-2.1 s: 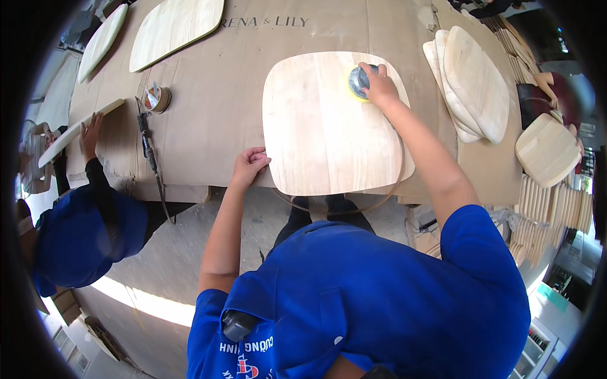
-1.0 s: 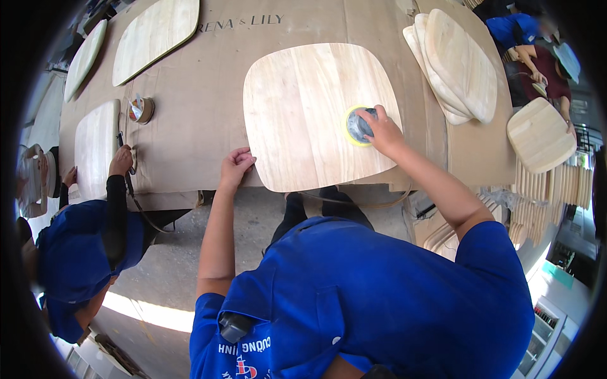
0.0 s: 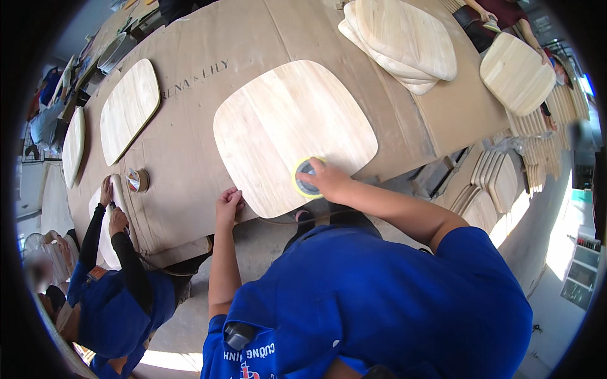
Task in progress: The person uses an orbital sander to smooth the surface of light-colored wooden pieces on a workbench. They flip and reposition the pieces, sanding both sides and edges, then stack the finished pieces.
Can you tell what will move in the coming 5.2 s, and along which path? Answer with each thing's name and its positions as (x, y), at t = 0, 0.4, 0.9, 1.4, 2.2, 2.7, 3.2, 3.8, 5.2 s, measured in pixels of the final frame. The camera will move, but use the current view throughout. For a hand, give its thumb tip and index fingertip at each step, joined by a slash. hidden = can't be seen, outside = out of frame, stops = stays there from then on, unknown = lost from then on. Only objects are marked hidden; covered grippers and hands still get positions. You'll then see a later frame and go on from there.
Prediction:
orbital sander with yellow pad: (310, 177) (351, 129) (314, 71) (327, 148) (403, 121) (396, 119) (397, 120) (400, 119) (448, 121)
light wooden seat panel: (292, 135) (292, 135) (292, 135) (292, 135) (287, 136) (266, 127) (240, 144) (190, 177) (182, 173)
left hand: (239, 191)/(239, 189) (244, 192)/(241, 189) (262, 210)/(253, 208) (261, 205)/(251, 207) (289, 189)/(299, 192) (251, 173)/(255, 165) (219, 192)/(227, 183) (190, 231)/(201, 230) (353, 54)/(339, 57)
right hand: (319, 183)/(297, 177) (359, 137)/(343, 119) (317, 76)/(304, 59) (338, 148)/(313, 144) (406, 127)/(401, 103) (397, 126)/(393, 102) (401, 127)/(399, 104) (404, 126)/(407, 103) (436, 110)/(449, 98)

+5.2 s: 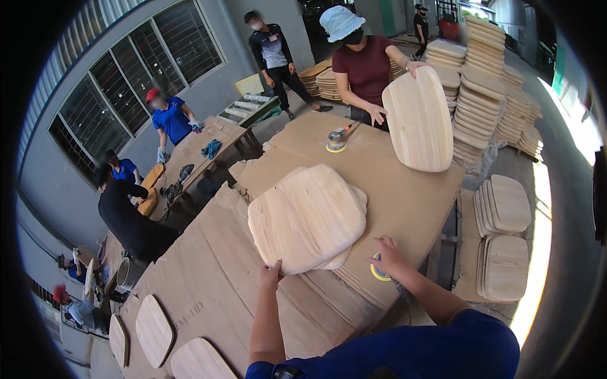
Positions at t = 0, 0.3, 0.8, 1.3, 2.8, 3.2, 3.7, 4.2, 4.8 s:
orbital sander with yellow pad: (381, 266) (388, 263) (388, 263) (388, 263) (396, 255) (394, 254) (316, 341) (277, 305) (277, 310)
light wooden seat panel: (306, 219) (293, 260) (234, 352) (217, 350) (287, 335) stops
left hand: (278, 259)/(274, 264) (273, 311)/(272, 308) outside outside/(209, 365) (309, 368)/(293, 356) (333, 345)/(322, 328) (276, 361)/(262, 351) unknown
right hand: (367, 262)/(375, 237) (340, 251)/(354, 239) (297, 324)/(301, 327) (250, 362)/(241, 335) (397, 256)/(402, 231) (394, 255)/(394, 233) (328, 340)/(308, 340) (287, 306)/(270, 298) (285, 310)/(269, 302)

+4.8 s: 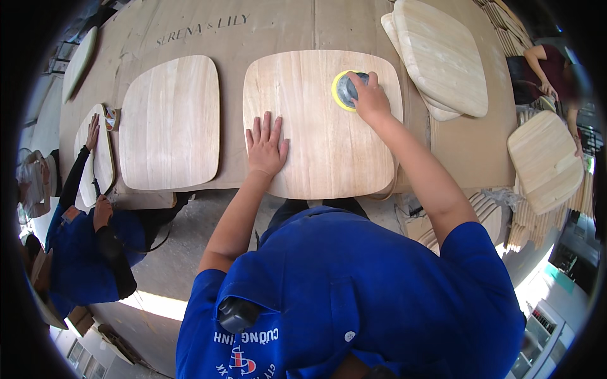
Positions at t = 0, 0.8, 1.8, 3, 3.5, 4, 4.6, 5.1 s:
orbital sander with yellow pad: (350, 90) (353, 117) (372, 107) (372, 182) (430, 195) (443, 163) (446, 141) (446, 141)
right hand: (357, 97)/(350, 75) (361, 130)/(351, 105) (379, 118)/(373, 91) (382, 197)/(370, 180) (425, 207)/(444, 189) (438, 172)/(452, 154) (421, 148)/(434, 131) (393, 137)/(386, 143)

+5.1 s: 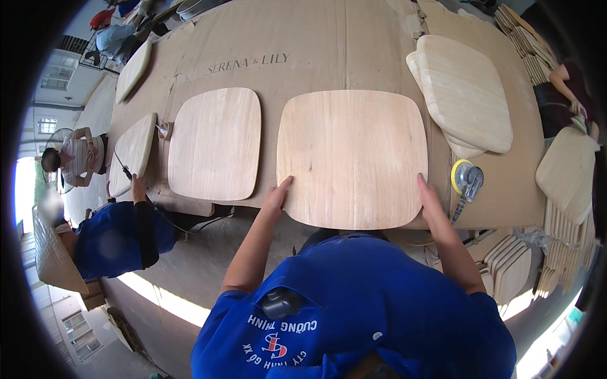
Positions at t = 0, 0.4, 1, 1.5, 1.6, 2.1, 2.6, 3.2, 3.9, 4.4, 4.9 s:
light wooden seat panel: (352, 158) (278, 146) (213, 142) stops
light wooden seat panel: (465, 92) (465, 92) (465, 92) (465, 92) (465, 92) (449, 98) (348, 109) (357, 94) (341, 174) (350, 156) (352, 153)
left hand: (290, 177)/(288, 182) (220, 182)/(223, 179) (175, 189)/(184, 184) (345, 102)/(344, 102) (405, 97)/(395, 100) (390, 92)/(383, 94) (278, 110)/(278, 103) (312, 133)/(330, 97) (254, 208)/(264, 194) (288, 184)/(279, 177) (388, 218)/(404, 204)
right hand: (417, 175)/(412, 181) (340, 148)/(342, 151) (259, 176)/(260, 172) (382, 178)/(377, 174) (405, 185)/(401, 179) (436, 176)/(432, 172) (391, 173)/(384, 172) (434, 108)/(410, 108) (426, 168)/(410, 168) (416, 182)/(414, 177) (463, 180)/(478, 170)

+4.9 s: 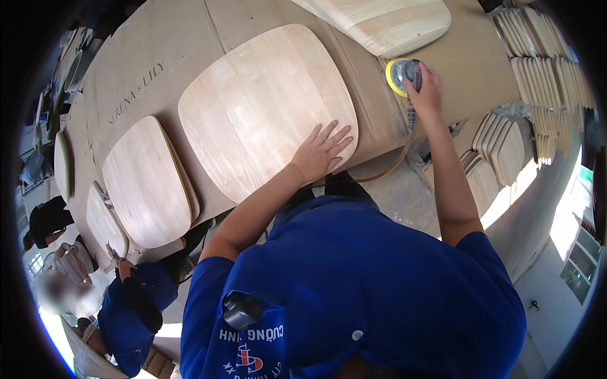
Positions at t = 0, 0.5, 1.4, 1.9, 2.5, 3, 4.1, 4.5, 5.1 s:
left hand: (340, 160)/(349, 137) (325, 125)/(335, 99) (289, 55)/(275, 37) (204, 102)/(185, 101) (236, 87)/(210, 92) (238, 120)/(211, 125) (272, 112)/(243, 109) (251, 161)/(223, 163) (335, 161)/(323, 135)
right hand: (406, 82)/(420, 64) (402, 86)/(417, 63) (406, 87)/(419, 63) (408, 85)/(422, 62) (411, 83)/(424, 59) (411, 82)/(425, 59) (413, 76)/(421, 51) stops

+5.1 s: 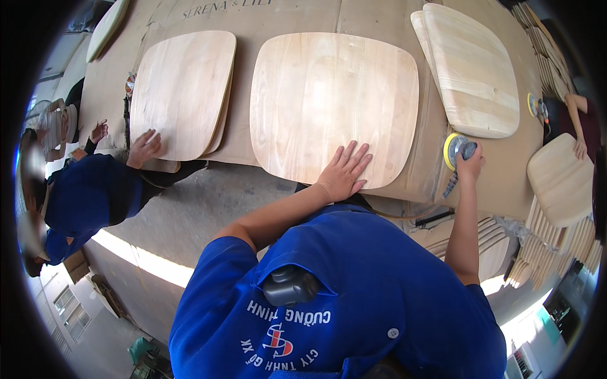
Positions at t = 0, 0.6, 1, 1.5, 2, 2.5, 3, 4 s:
light wooden seat panel: (334, 108) (334, 108) (334, 108) (334, 108) (336, 105) (230, 83) (175, 97) (201, 80)
light wooden seat panel: (471, 71) (471, 71) (471, 71) (471, 71) (471, 71) (471, 71) (471, 71) (481, 79)
left hand: (364, 181)/(369, 154) (388, 153)/(397, 131) (334, 116)/(333, 92) (367, 98)/(364, 76) (276, 128)/(259, 130) (182, 121)/(180, 115) (144, 143)/(147, 140) (431, 62)/(417, 60)
right hand: (459, 155)/(478, 141) (459, 155)/(477, 141) (458, 154)/(477, 141) (451, 152)/(468, 138) (407, 127)/(408, 132) (318, 84)/(321, 89) (223, 106)/(230, 107) (444, 150)/(437, 143)

